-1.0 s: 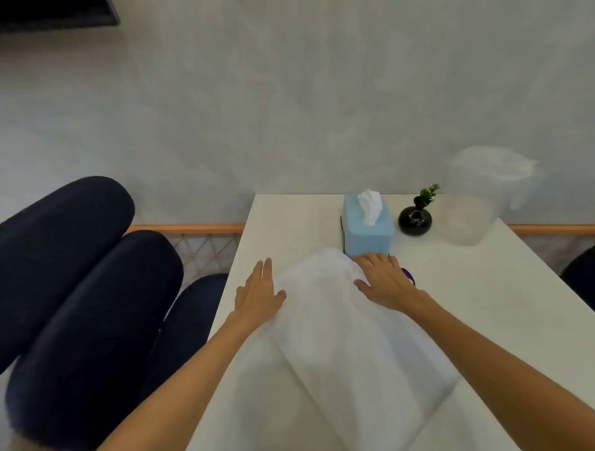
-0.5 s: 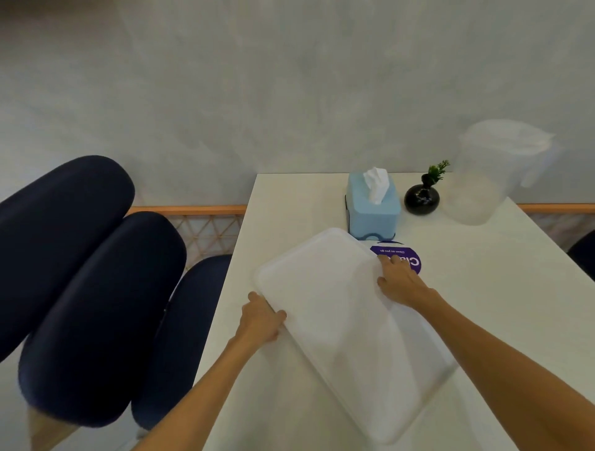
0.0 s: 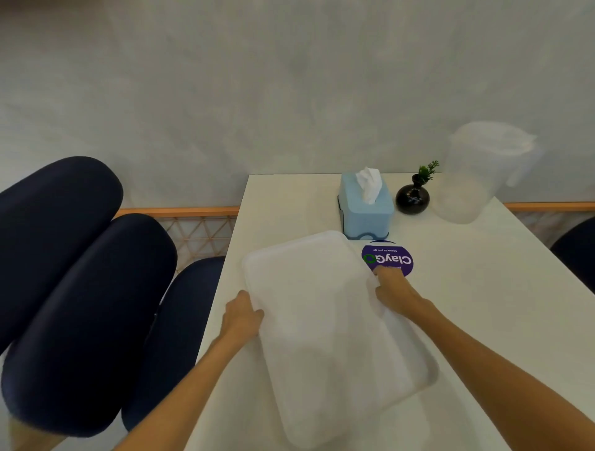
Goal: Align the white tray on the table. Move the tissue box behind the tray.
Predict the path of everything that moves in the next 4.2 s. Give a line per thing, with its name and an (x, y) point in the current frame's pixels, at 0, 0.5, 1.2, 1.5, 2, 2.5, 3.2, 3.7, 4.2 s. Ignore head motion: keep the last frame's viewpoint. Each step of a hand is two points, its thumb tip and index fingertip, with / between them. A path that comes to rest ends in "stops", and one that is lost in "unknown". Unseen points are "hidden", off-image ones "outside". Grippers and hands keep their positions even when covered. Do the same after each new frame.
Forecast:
white plastic tray: (333, 325) (287, 307) (286, 303) (285, 309) stops
light blue tissue box: (366, 206) (366, 206) (366, 206) (366, 206) (366, 206) (366, 203) (348, 195) (291, 176) (281, 177)
left hand: (258, 311)/(254, 304) (220, 280)/(226, 278) (226, 274)/(229, 274) (241, 250)/(237, 241) (310, 178)/(305, 174) (347, 173)/(344, 171) (322, 179)/(320, 188) (267, 174)/(265, 182) (258, 175)/(257, 182)
right hand: (386, 290)/(379, 280) (345, 286)/(349, 275) (344, 286)/(349, 272) (365, 265)/(370, 254) (380, 215)/(391, 212) (377, 216)/(384, 213) (370, 193)/(374, 197) (314, 170)/(318, 169) (304, 169)/(308, 168)

